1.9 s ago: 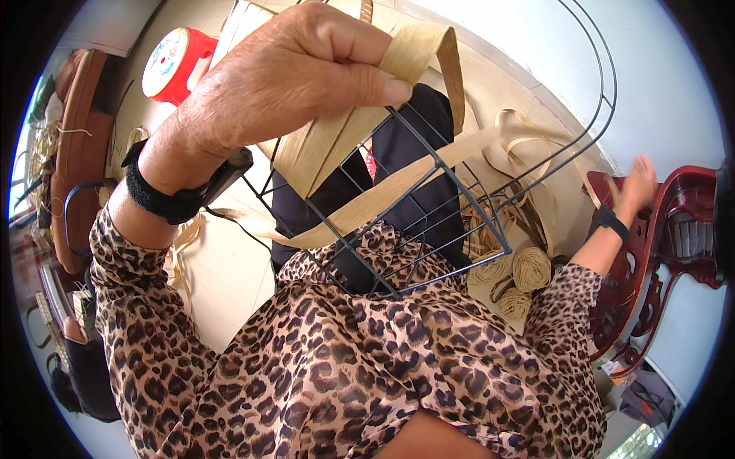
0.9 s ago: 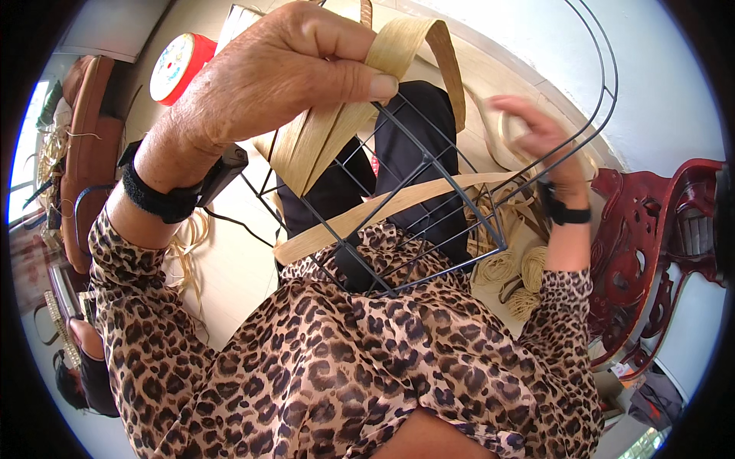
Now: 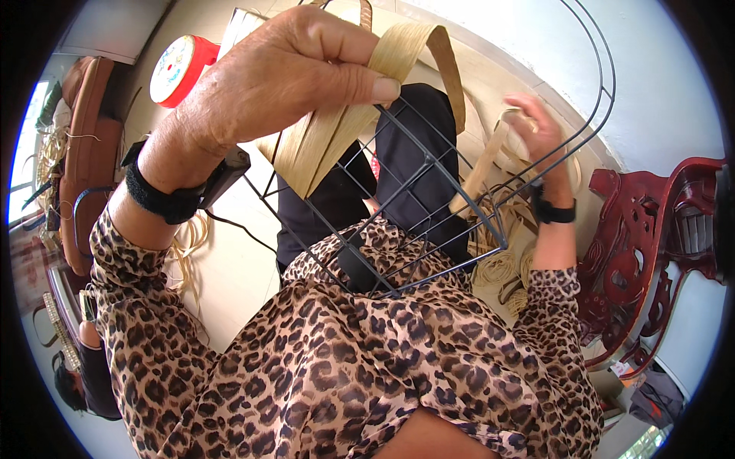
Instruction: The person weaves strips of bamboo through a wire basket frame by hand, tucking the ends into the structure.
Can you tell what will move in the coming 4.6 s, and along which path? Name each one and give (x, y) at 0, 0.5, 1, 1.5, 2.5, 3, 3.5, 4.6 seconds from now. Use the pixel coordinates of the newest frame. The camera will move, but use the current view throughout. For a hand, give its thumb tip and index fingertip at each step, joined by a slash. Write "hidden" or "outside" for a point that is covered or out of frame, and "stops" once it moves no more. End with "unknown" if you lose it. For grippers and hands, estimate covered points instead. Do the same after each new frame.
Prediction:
black wire basket frame, partly woven: (365, 170) (365, 157) (359, 150) (366, 161) (366, 179) (384, 180) (382, 176) (373, 161)
long flat bamboo strip: (408, 48) (435, 48) (443, 38) (404, 45) (433, 58) (444, 167) (448, 190) (412, 171)
left hand: (398, 84)/(392, 80) (413, 100)/(417, 91) (439, 80)/(439, 71) (428, 78)/(423, 89) (435, 101)/(434, 106) (441, 110)/(448, 108) (440, 104)/(445, 99) (396, 180)/(438, 99)
right hand: (523, 106)/(519, 90) (617, 131)/(607, 130) (486, 132)/(486, 129) (488, 98)/(489, 108) (441, 87)/(429, 76) (443, 224)/(450, 214) (450, 259)/(463, 258) (425, 247)/(430, 245)

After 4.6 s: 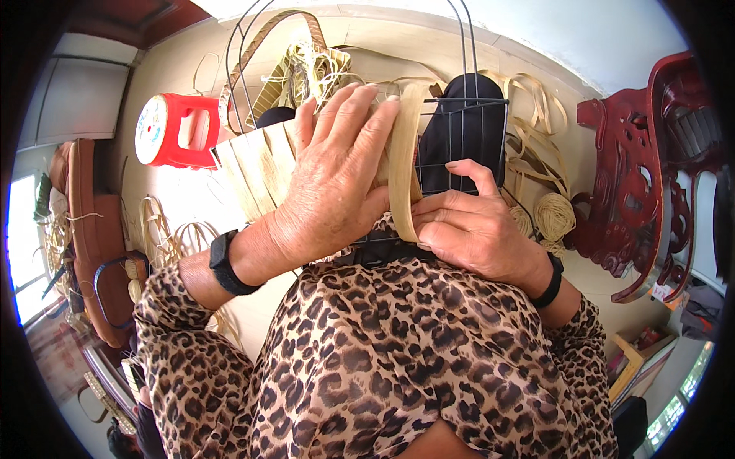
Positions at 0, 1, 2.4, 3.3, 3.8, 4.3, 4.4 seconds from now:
black wire basket frame, partly woven: (365, 161) (359, 165) (344, 188) (345, 147) (329, 119) (319, 150) (324, 157)
long flat bamboo strip: (403, 161) (418, 163) (415, 166) (464, 201) (429, 163) (457, 180) (469, 198)
left hand: (391, 173)/(404, 90) (394, 159)/(418, 97) (373, 217)/(380, 119) (385, 159)/(368, 65) (345, 114)/(326, 25) (357, 156)/(325, 79) (357, 166)/(337, 88)
right hand: (434, 226)/(438, 223) (417, 225)/(412, 221) (499, 153)/(488, 138) (529, 248)/(591, 189) (494, 186)/(485, 180) (514, 113)/(517, 107) (494, 86)/(496, 89)

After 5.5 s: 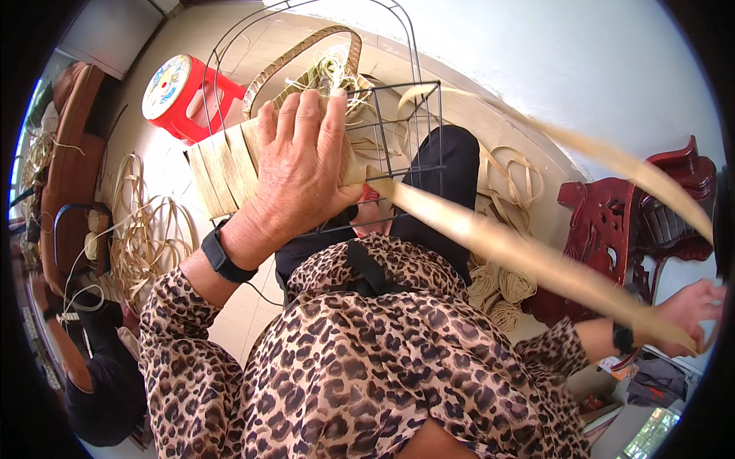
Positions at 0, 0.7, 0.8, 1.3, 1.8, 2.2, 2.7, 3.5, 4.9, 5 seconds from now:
black wire basket frame, partly woven: (322, 155) (329, 159) (329, 160) (342, 165) (331, 171) (336, 169) (370, 179) (380, 174) (416, 239) (415, 240)
long flat bamboo strip: hidden (415, 217) (424, 229) (396, 214) (369, 185) (364, 169) (401, 182) (434, 271) (451, 280) (450, 281)
left hand: (347, 164)/(351, 83) (360, 171)/(368, 85) (365, 174)/(378, 88) (376, 173)/(403, 95) (367, 186)/(390, 97) (346, 187)/(373, 100) (403, 224)/(440, 147) (400, 203)/(431, 129) (425, 251)/(440, 203) (426, 250)/(441, 203)

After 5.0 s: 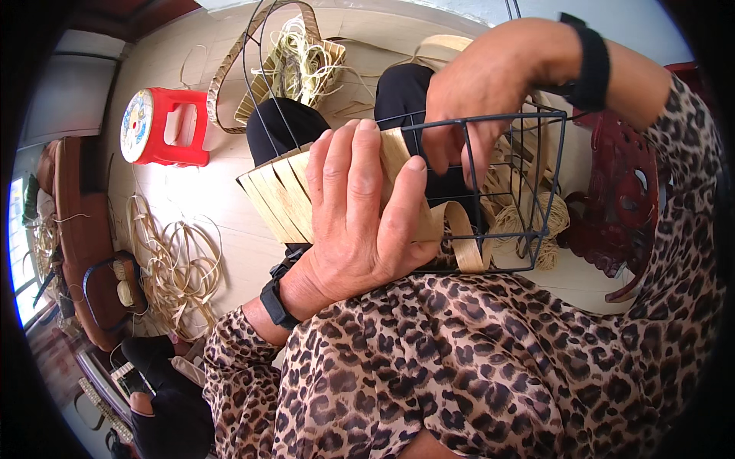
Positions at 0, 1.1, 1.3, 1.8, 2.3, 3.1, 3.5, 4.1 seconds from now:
black wire basket frame, partly woven: (408, 193) (424, 192) (424, 186) (423, 182) (425, 173) (402, 168) (410, 172) (408, 173)
long flat bamboo strip: (459, 229) (489, 228) (488, 219) (483, 233) (450, 128) (408, 79) (402, 61) (386, 38)
left hand: (428, 200)/(420, 145) (459, 196)/(474, 145) (453, 184)/(464, 138) (461, 189)/(466, 128) (440, 195)/(446, 125) (403, 107)/(366, 59) (426, 106)/(423, 115) (431, 97)/(434, 111)
right hand: (469, 178)/(456, 151) (483, 186)/(461, 186) (492, 150)/(473, 141) (470, 188)/(448, 171) (413, 72)/(414, 64) (401, 54)/(395, 43) (392, 45)/(368, 26) (344, 37)/(386, 20)

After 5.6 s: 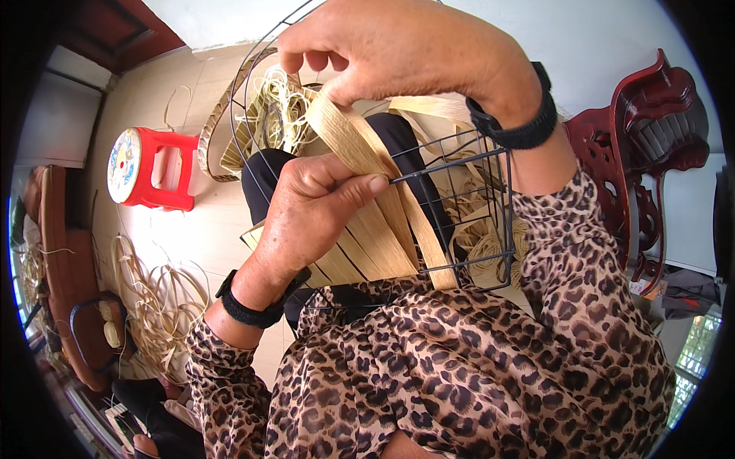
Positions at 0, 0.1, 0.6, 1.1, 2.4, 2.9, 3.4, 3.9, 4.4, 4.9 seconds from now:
black wire basket frame, partly woven: (385, 227) (385, 228) (392, 225) (389, 230) (399, 225) (393, 213) (392, 207) (391, 212) (398, 213) (386, 210)
long flat bamboo strip: (345, 132) (344, 134) (374, 157) (355, 149) (339, 142) (391, 142) (388, 135) (426, 248) (429, 250) (418, 250)
left hand: (388, 171)/(390, 169) (388, 173)/(390, 170) (399, 169)/(405, 156) (390, 170)/(397, 160) (384, 173)/(385, 159) (360, 159)/(360, 152) (402, 188)/(410, 172) (471, 133)/(475, 121) (476, 146)/(486, 131) (468, 123)/(469, 121)
right hand: (344, 101)/(315, 85) (346, 84)/(319, 74) (240, 129)/(242, 124) (271, 106)/(266, 104) (272, 98)/(280, 97) (344, 173)/(353, 140) (338, 158)/(343, 147) (341, 150)/(330, 143) (344, 148)/(351, 134) (321, 146)/(326, 136)

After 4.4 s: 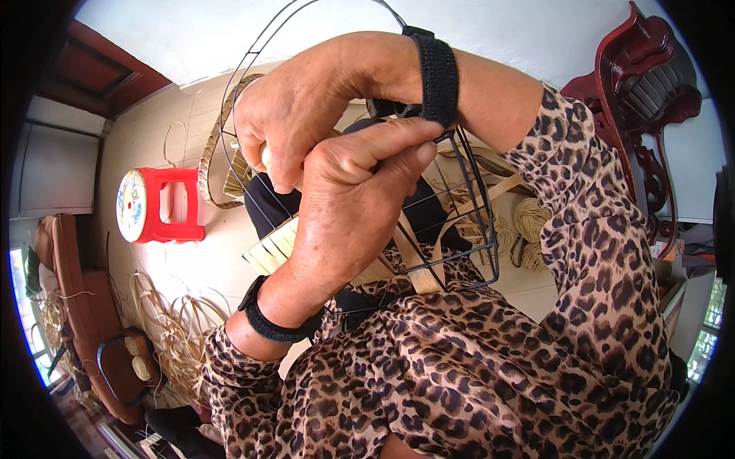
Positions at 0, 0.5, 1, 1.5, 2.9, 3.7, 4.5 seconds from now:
black wire basket frame, partly woven: (377, 220) (369, 218) (360, 217) (359, 223) (375, 229) (399, 225) (406, 226)
long flat bamboo strip: (413, 252) (408, 254) (385, 250) (381, 245) (351, 167) (382, 153) (378, 158)
left hand: (440, 139)/(450, 121) (428, 116)/(432, 113) (385, 108)/(395, 121) (369, 106)/(383, 118) (357, 179)/(355, 177) (368, 175)/(378, 166) (389, 173)/(401, 162)
right hand: (312, 166)/(318, 151) (295, 167)/(300, 157) (277, 167)/(284, 159) (274, 184)/(285, 173) (330, 176)/(350, 166) (363, 125)/(378, 100) (351, 126)/(370, 103)

